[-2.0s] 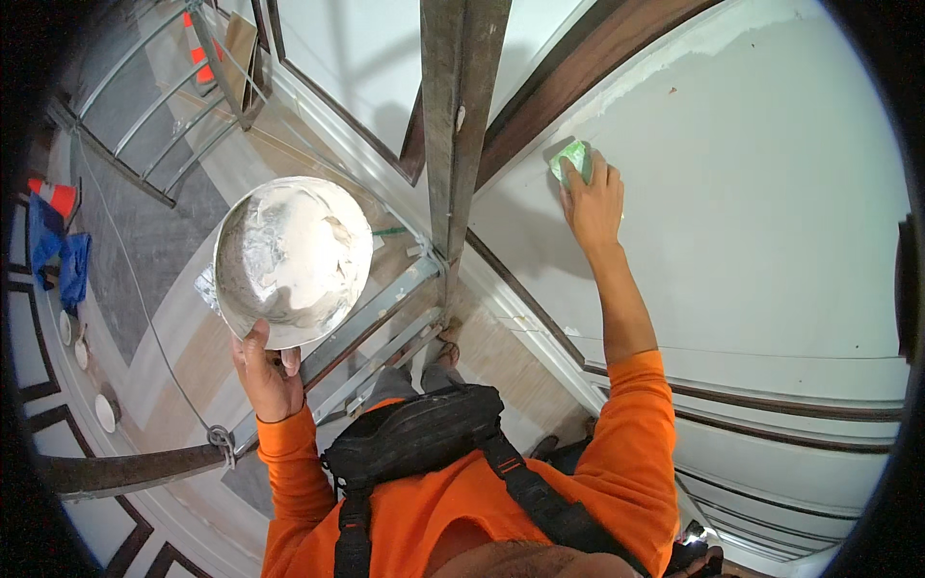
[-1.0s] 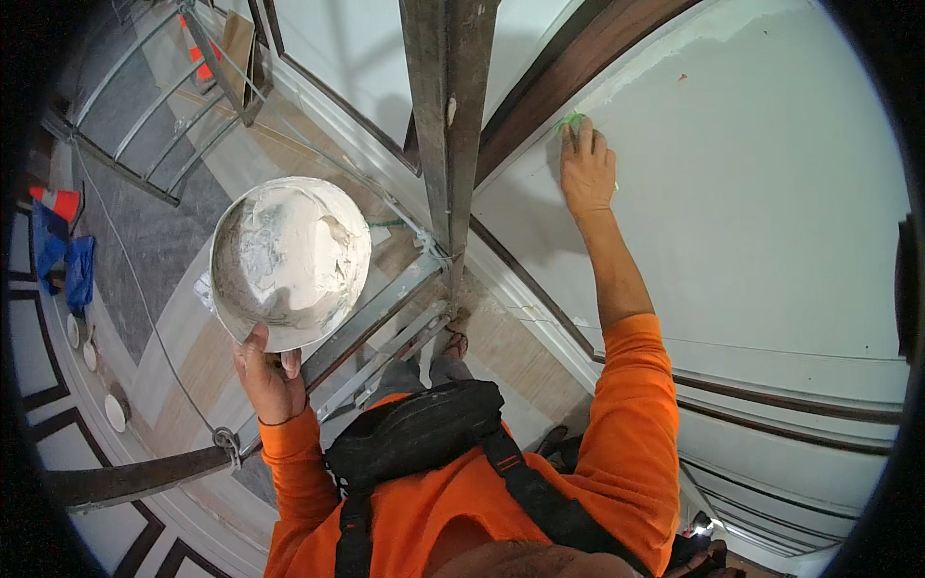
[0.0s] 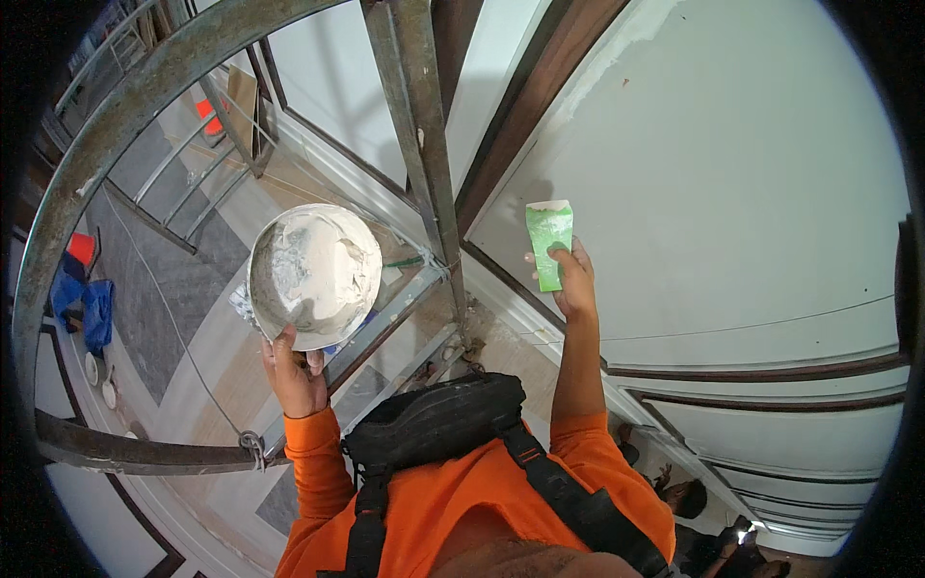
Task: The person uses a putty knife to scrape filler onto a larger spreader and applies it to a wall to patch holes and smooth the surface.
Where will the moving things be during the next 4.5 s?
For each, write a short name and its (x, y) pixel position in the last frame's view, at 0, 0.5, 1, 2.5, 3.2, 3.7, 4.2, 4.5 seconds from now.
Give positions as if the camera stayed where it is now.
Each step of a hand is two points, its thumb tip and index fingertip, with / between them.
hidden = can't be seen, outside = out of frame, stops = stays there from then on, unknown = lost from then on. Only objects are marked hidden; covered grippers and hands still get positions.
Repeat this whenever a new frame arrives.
white bowl of filler: (315, 276) (313, 277) (286, 288) (313, 296) stops
green plastic spreader: (549, 241) (540, 245) (541, 280) (493, 429) (493, 367) (522, 375) (533, 380) (538, 379)
metal putty knife: (243, 303) (244, 308) hidden hidden (441, 377) (476, 393) (492, 392) (495, 388)
left hand: (288, 326)/(283, 305) (287, 328)/(284, 311) (266, 354)/(271, 340) (296, 299)/(302, 303) (431, 394)/(436, 384) (462, 419)/(467, 400) (479, 421)/(483, 403) (480, 418)/(487, 400)
right hand: (555, 244)/(549, 230) (550, 252)/(542, 240) (543, 290)/(534, 283) (492, 432)/(490, 431) (496, 377)/(495, 367) (528, 384)/(524, 378) (540, 391)/(536, 382) (545, 393)/(539, 383)

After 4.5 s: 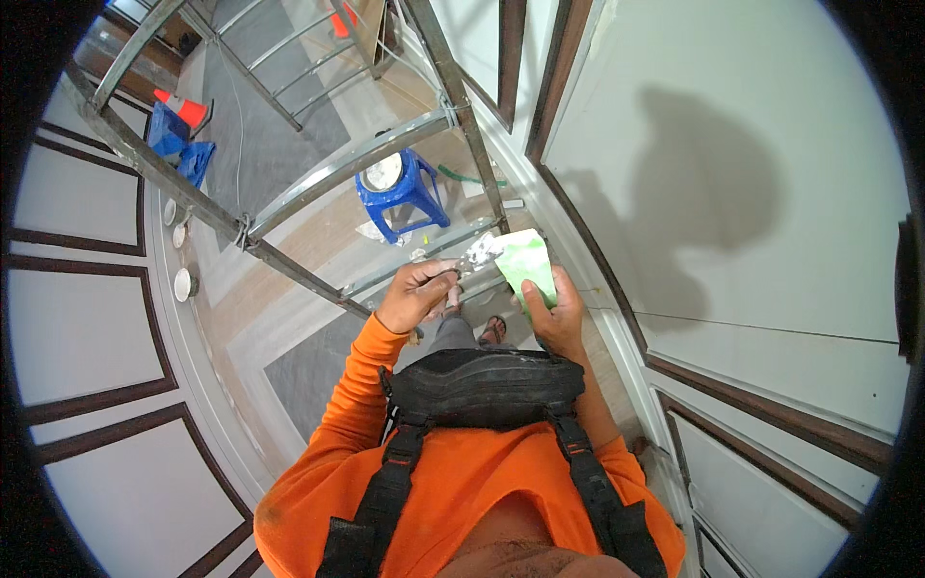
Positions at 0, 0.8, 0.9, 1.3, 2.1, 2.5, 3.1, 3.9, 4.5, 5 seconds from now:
green plastic spreader: (526, 266) (566, 256) (569, 254) (555, 253) (547, 253) (553, 246) (578, 243) (569, 190) (595, 130) (594, 134)
metal putty knife: (476, 256) (487, 245) (487, 243) (494, 235) (486, 250) (440, 234) (297, 182) (327, 111) (325, 117) (319, 119)
left hand: (447, 279)/(462, 265) (460, 270)/(477, 256) (459, 269)/(476, 254) (477, 266)/(484, 245) (487, 266)/(493, 242) (445, 254)/(447, 256) (329, 185)/(335, 206) (342, 119)/(348, 144) (342, 124)/(348, 144) (332, 128)/(343, 147)
right hand: (527, 284)/(528, 273) (571, 268)/(571, 256) (574, 268)/(574, 255) (567, 271)/(565, 254) (559, 267)/(556, 252) (563, 258)/(559, 244) (577, 245)/(575, 230) (568, 192)/(575, 186) (589, 141)/(605, 121) (587, 138)/(610, 128)

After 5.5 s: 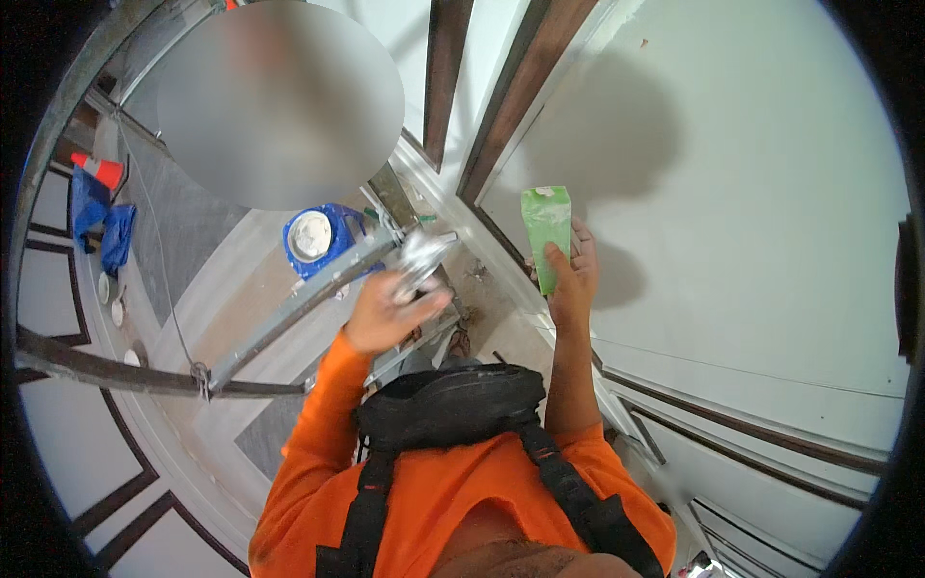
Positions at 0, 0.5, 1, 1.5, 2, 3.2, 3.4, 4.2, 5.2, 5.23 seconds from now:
green plastic spreader: (546, 234) (579, 260) (524, 258) (515, 279) (520, 286) (535, 298) (534, 300) (530, 303) (546, 273) (547, 272)
metal putty knife: (421, 260) (477, 244) (431, 278) (469, 289) (474, 290) (482, 281) (479, 291) (459, 284) (399, 306) (397, 303)
left hand: (441, 296)/(433, 290) (489, 264)/(487, 266) (434, 306)/(443, 307) (460, 314)/(465, 325) (464, 314)/(476, 316) (480, 307)/(485, 303) (486, 310)/(483, 289) (467, 310)/(463, 285) (411, 323)/(410, 317) (408, 323)/(407, 317)
right hand: (551, 245)/(568, 221) (580, 273)/(583, 257) (529, 274)/(526, 252) (524, 294)/(522, 272) (530, 299)/(530, 281) (558, 309)/(550, 278) (557, 311)/(549, 279) (551, 313)/(539, 286) (558, 283)/(547, 267) (559, 282)/(549, 265)

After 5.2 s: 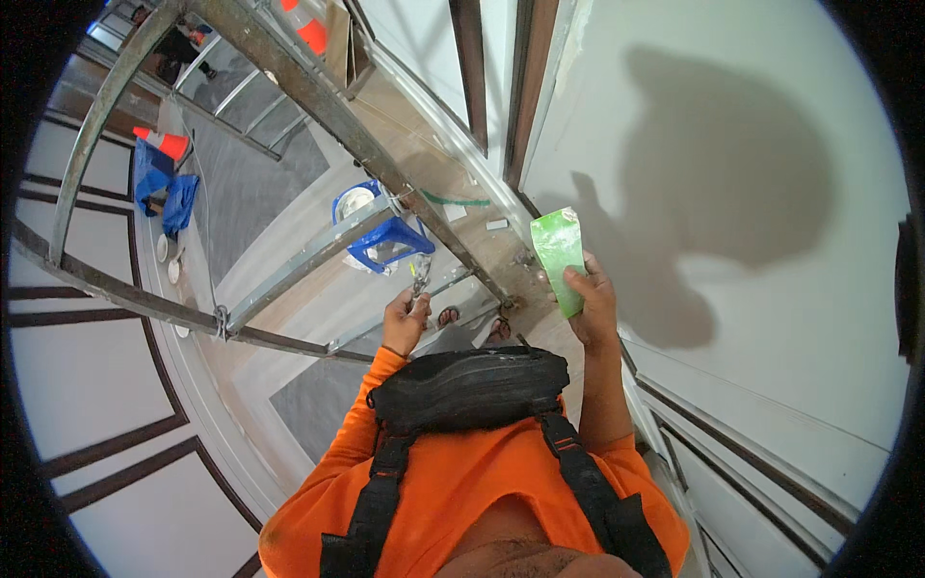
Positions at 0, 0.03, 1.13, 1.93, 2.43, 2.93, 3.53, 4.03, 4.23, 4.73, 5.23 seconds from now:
green plastic spreader: (559, 256) (560, 254) (546, 299) (631, 134) (626, 64) (578, 46) (593, 62) (571, 327) (534, 366) (544, 356) (549, 314)
metal putty knife: (419, 277) (418, 275) (493, 263) (390, 287) (374, 276) (381, 277) (381, 275) (377, 295) (376, 292) (354, 313) (342, 313)
metal stepladder: (308, 259) (308, 259) (308, 259) (308, 259) (308, 259) (308, 259) (308, 259) (299, 249) (295, 250) (294, 282) (283, 286)
left hand: (428, 295)/(430, 290) (425, 295)/(427, 290) (490, 291)/(484, 296) (385, 280)/(391, 294) (385, 280)/(392, 292) (389, 286)/(397, 291) (390, 284)/(393, 288) (392, 320)/(372, 310) (388, 320)/(370, 307) (362, 340)/(347, 323) (354, 341)/(338, 327)
right hand: (570, 267)/(563, 250) (571, 265)/(565, 248) (533, 289)/(547, 286) (607, 122)/(624, 127) (597, 70)/(622, 64) (568, 51)/(572, 36) (563, 73)/(602, 69) (560, 327)/(566, 326) (528, 364)/(532, 365) (534, 355)/(538, 355) (538, 315)/(544, 312)

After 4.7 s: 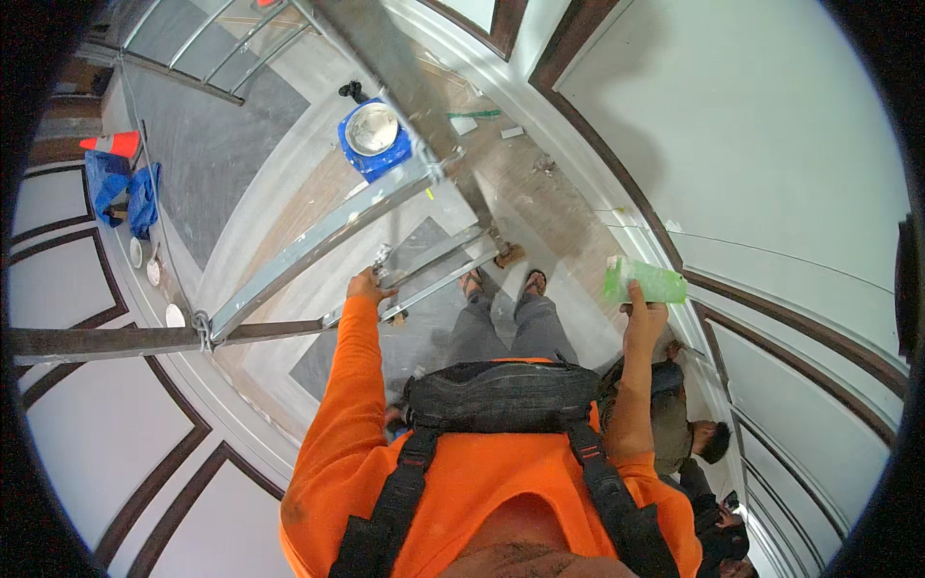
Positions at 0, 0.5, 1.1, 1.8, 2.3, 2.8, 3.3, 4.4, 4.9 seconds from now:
green plastic spreader: (645, 282) (644, 233) (661, 188) (632, 144) (620, 126) (643, 114) (714, 81) (729, 23) (709, 12)
metal putty knife: (380, 262) (362, 265) (398, 246) (373, 290) (340, 325) (427, 299) (427, 125) (499, 103) (498, 99)
metal stepladder: (318, 243) (299, 253) (281, 263) (262, 316) (241, 348) (252, 335) (308, 43) stops
left hand: (398, 292)/(373, 275) (385, 296)/(360, 282) (455, 238)/(419, 242) (410, 260)/(388, 270) (367, 297)/(352, 306) (445, 283)/(438, 296) (444, 137)/(437, 152) (503, 111)/(503, 122) (502, 110)/(501, 114)
right hand: (636, 282)/(635, 281) (633, 235)/(635, 231) (653, 192)/(650, 188) (628, 151)/(624, 145) (614, 131)/(608, 126) (635, 115)/(631, 114) (700, 72)/(703, 73) (711, 11)/(726, 14) (695, 2)/outside

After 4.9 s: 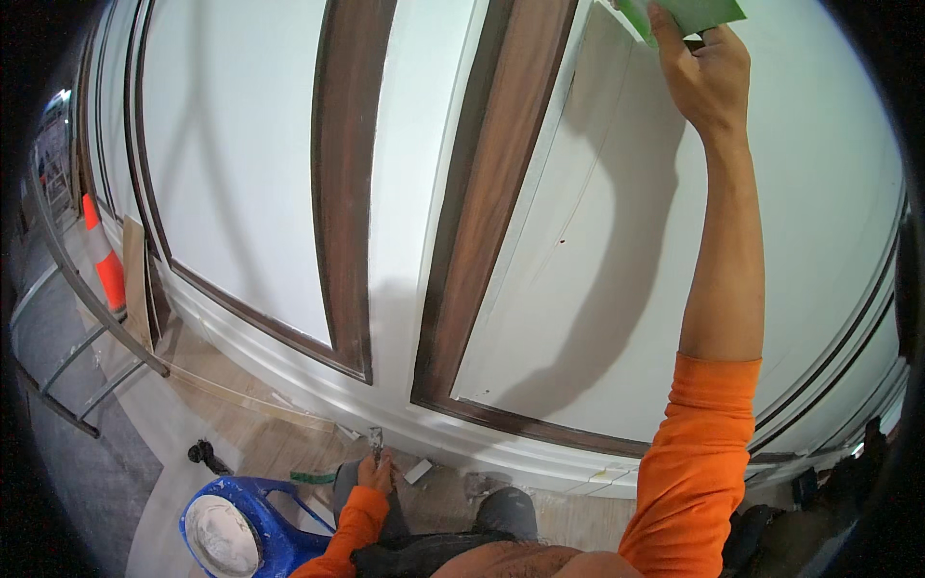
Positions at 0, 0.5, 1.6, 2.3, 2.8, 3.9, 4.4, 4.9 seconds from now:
green plastic spreader: (682, 14) (637, 24) (678, 18) (660, 37) (681, 8) (619, 109) (581, 121) (592, 143)
right hand: (658, 8)/(657, 5) (644, 11)/outside (656, 18)/(663, 23) (640, 42)/(643, 44) (667, 5)/outside (626, 121)/(605, 88) (610, 120)/(591, 85) (609, 138)/(592, 111)

